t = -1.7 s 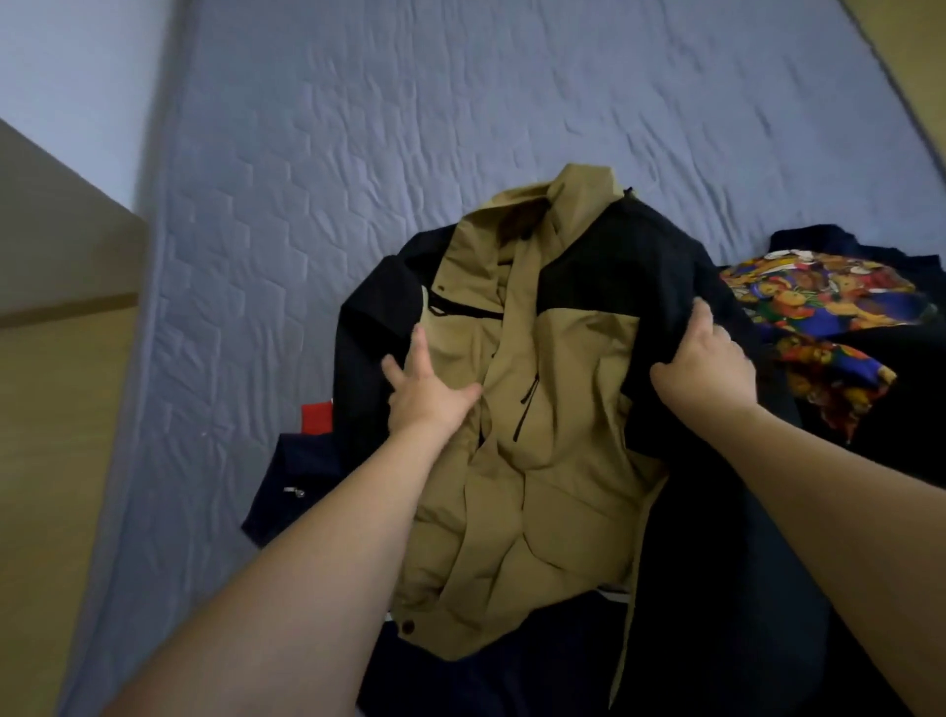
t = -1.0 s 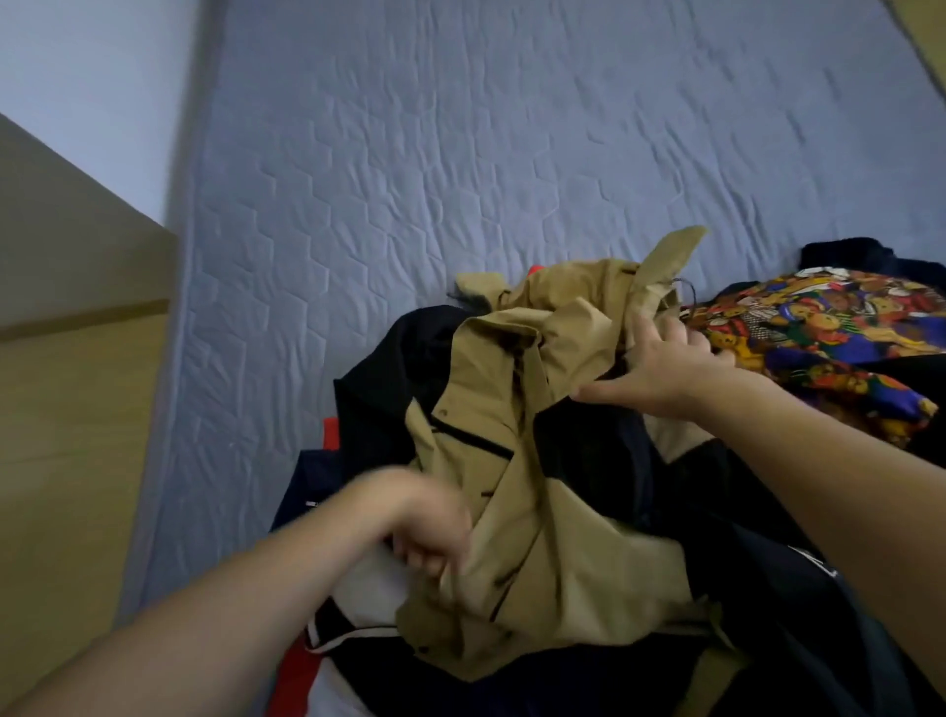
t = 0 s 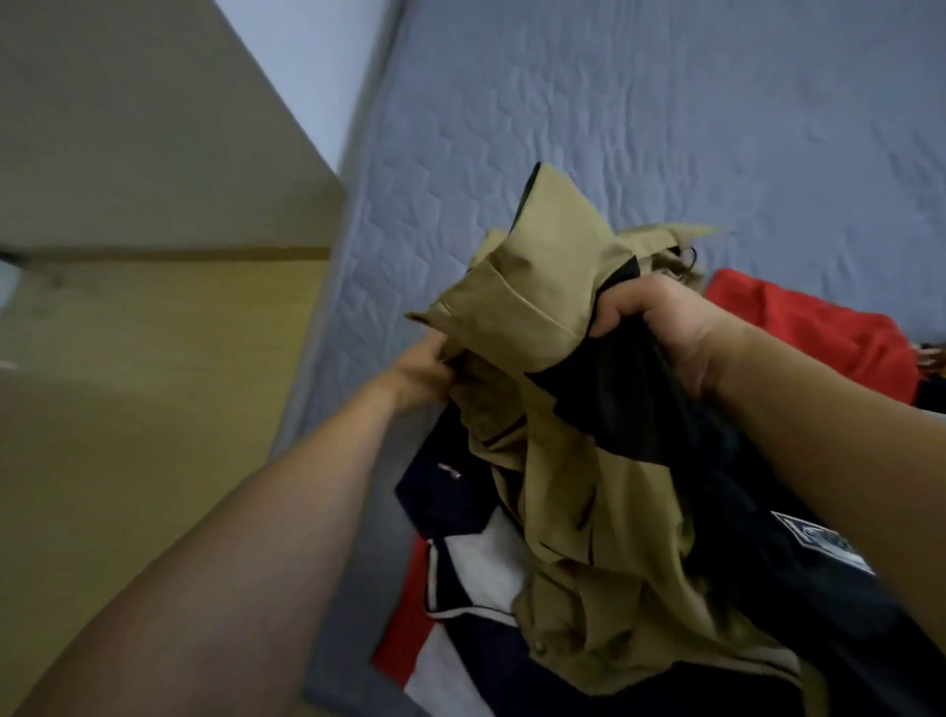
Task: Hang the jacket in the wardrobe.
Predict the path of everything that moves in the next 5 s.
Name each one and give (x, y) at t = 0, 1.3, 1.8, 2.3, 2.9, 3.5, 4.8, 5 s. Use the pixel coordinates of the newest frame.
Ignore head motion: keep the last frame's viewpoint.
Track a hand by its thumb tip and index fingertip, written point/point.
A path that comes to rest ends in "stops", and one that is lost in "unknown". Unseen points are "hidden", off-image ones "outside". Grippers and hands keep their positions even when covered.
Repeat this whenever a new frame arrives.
tan and black jacket: (606, 436) hidden hidden hidden outside outside outside outside

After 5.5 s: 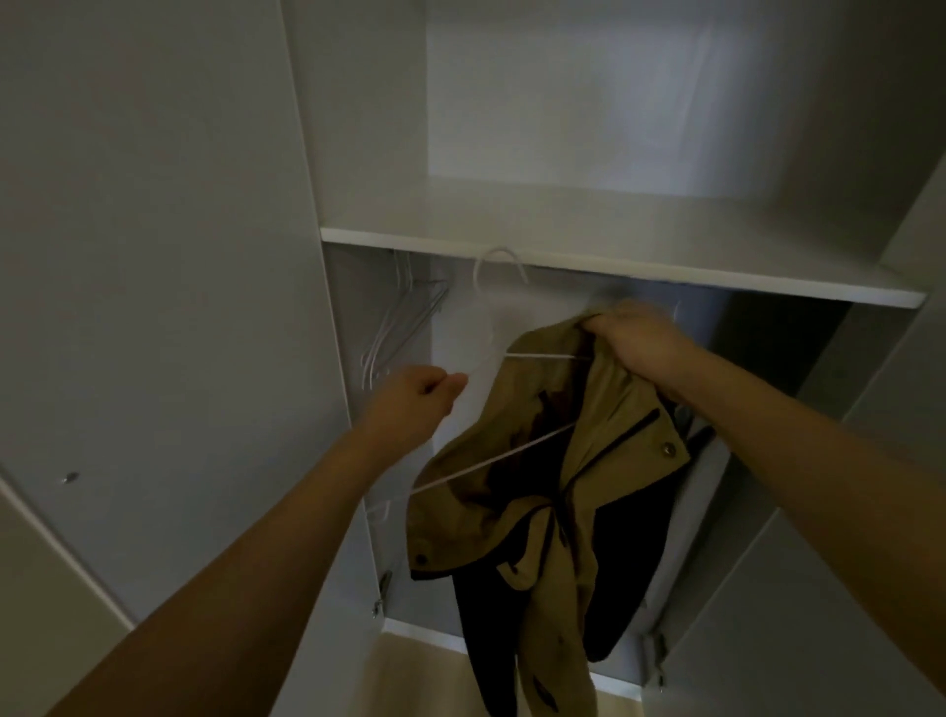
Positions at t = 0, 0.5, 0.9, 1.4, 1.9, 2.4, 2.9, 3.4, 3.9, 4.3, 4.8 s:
tan and black jacket: (550, 510) (529, 502) (574, 489) (685, 521) (656, 508) (590, 486) (617, 504) (640, 512) (628, 516) (608, 495) (573, 517)
white wire hanger: (495, 392) (530, 374) (586, 345) (673, 357) (726, 350) (691, 347) (696, 367) (694, 335) (712, 350) (681, 323) (597, 359)
left hand: (465, 368)/(446, 408) (504, 341)/(500, 384) (442, 363)/(379, 323) (543, 426)/(529, 427) (501, 306)/(521, 339) (478, 315)/(476, 309) (475, 302)/(472, 312) (578, 300)/(580, 324) (591, 348)/(583, 351) (582, 304)/(573, 325) (524, 379)/(507, 394)
right hand: (590, 322)/(576, 334) (559, 311)/(553, 328) (603, 278)/(621, 324) (693, 294)/(711, 337) (748, 294)/(760, 332) (709, 292)/(722, 329) (732, 313)/(740, 353) (686, 287)/(693, 326) (709, 300)/(685, 342) (668, 272)/(669, 332) (608, 332)/(619, 385)

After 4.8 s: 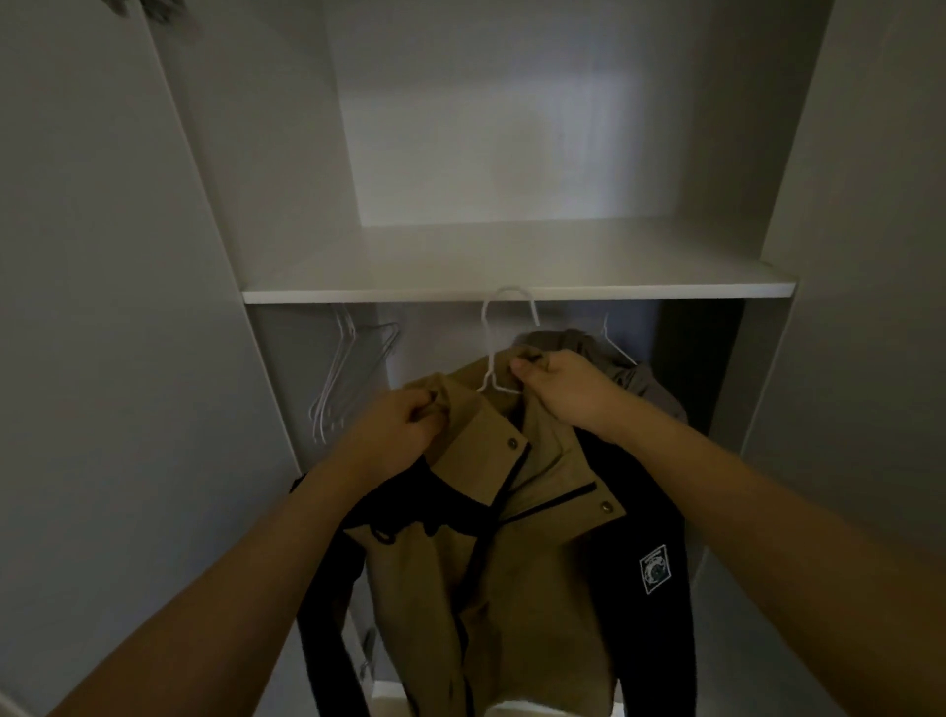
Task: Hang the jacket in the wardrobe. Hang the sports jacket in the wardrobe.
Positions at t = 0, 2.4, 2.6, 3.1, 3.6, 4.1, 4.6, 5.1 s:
tan and black jacket: (503, 540) (563, 428) (563, 430) (559, 424) (541, 463) (537, 441) stops
white wire hanger: (495, 384) (549, 329) stops
left hand: (443, 411)/(430, 428) (549, 363)/(540, 368) (545, 369)/(540, 372) (551, 370)/(544, 374) (517, 360)/(507, 354) (584, 403)/(575, 371) (624, 442)/(629, 408) (823, 636)/(836, 578)
right hand: (510, 356)/(529, 404) (570, 331)/(567, 333) (567, 323)/(568, 336) (561, 334)/(558, 347) (581, 364)/(582, 356) (672, 449)/(691, 412) (695, 499)/(730, 466) outside

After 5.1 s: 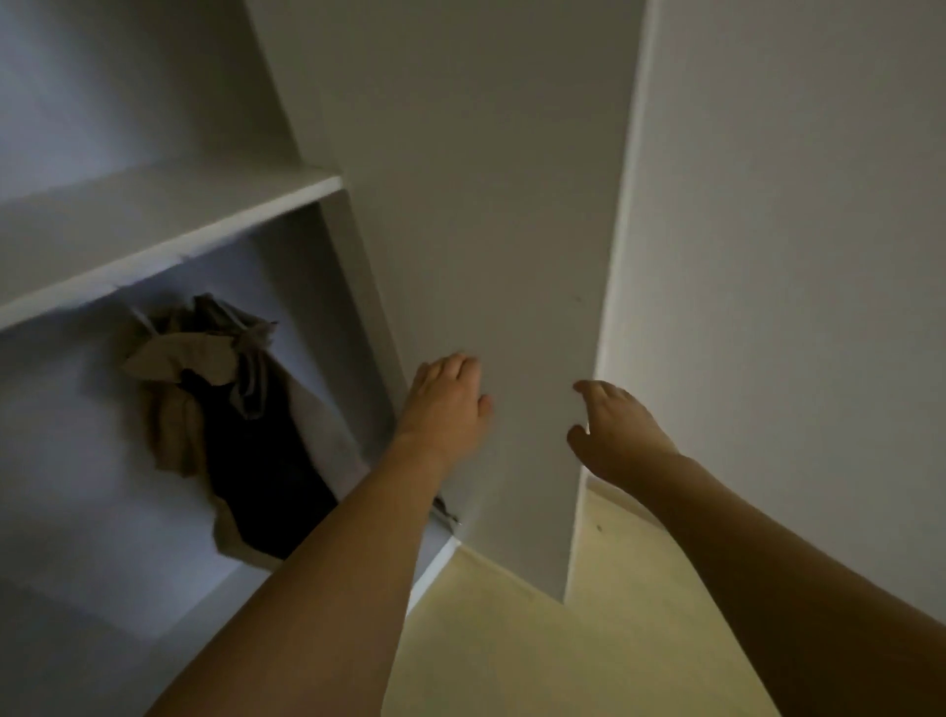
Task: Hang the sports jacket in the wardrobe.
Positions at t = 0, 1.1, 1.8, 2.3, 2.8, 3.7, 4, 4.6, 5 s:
left hand: (486, 391)/(473, 356) outside unknown
right hand: (574, 425)/(576, 378) outside unknown

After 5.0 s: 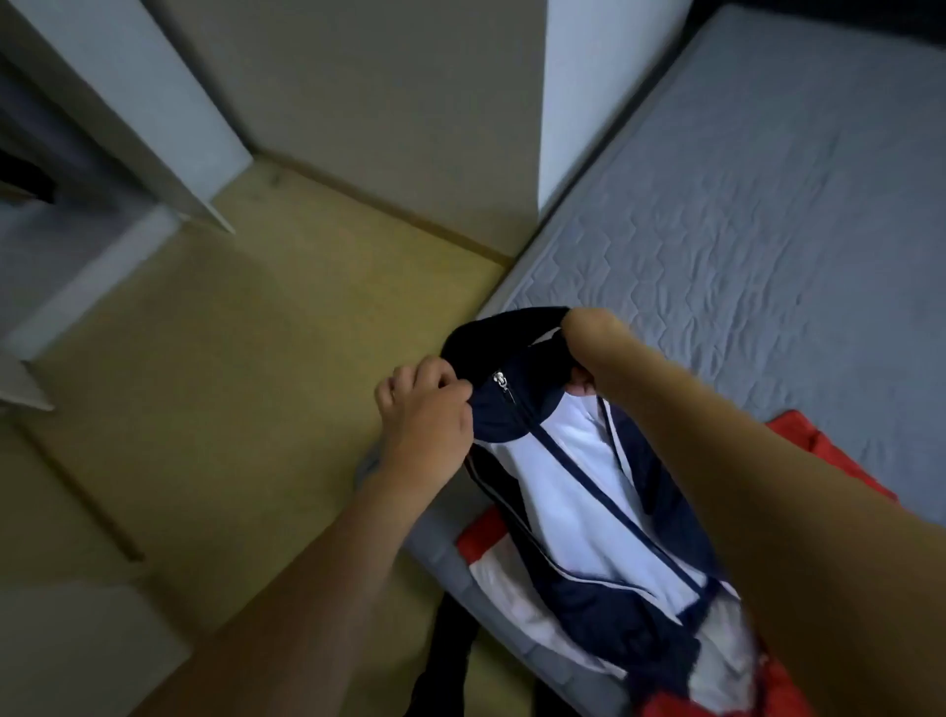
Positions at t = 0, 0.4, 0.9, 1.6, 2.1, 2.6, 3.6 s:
navy and white sports jacket: (576, 488) outside outside outside outside outside outside
left hand: (453, 404)/(463, 411) outside outside outside outside outside outside
right hand: (564, 336)/(558, 347) outside outside outside outside outside outside

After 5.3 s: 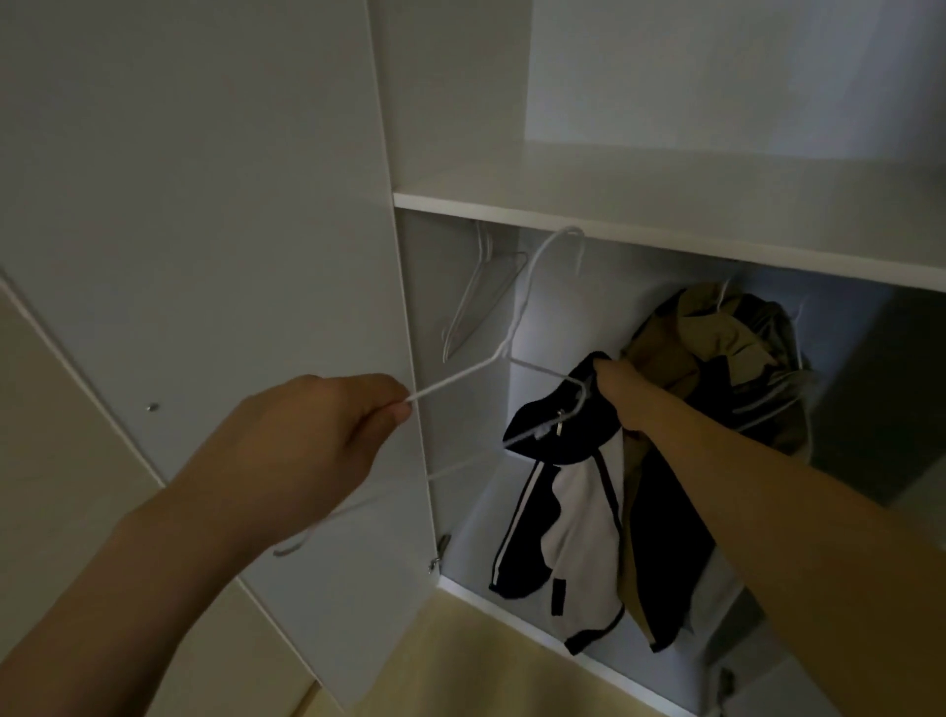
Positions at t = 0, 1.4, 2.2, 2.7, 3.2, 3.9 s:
navy and white sports jacket: (569, 510) (513, 498) (568, 502) (512, 504) (485, 503) (558, 475)
white wire hanger: (480, 392) (441, 376) (528, 256) (551, 261) (584, 239) (623, 229)
left hand: (403, 395)/(395, 417) (362, 356)/(366, 383) (479, 423)/(476, 351) (349, 189)/(372, 223) (472, 204)/(473, 267) (474, 80)/(481, 190)
right hand: (594, 360)/(595, 368) (546, 304)/(541, 340) (589, 236)/(577, 259) (610, 283)/(608, 305) (595, 279)/(593, 289) (689, 268)/(686, 260)

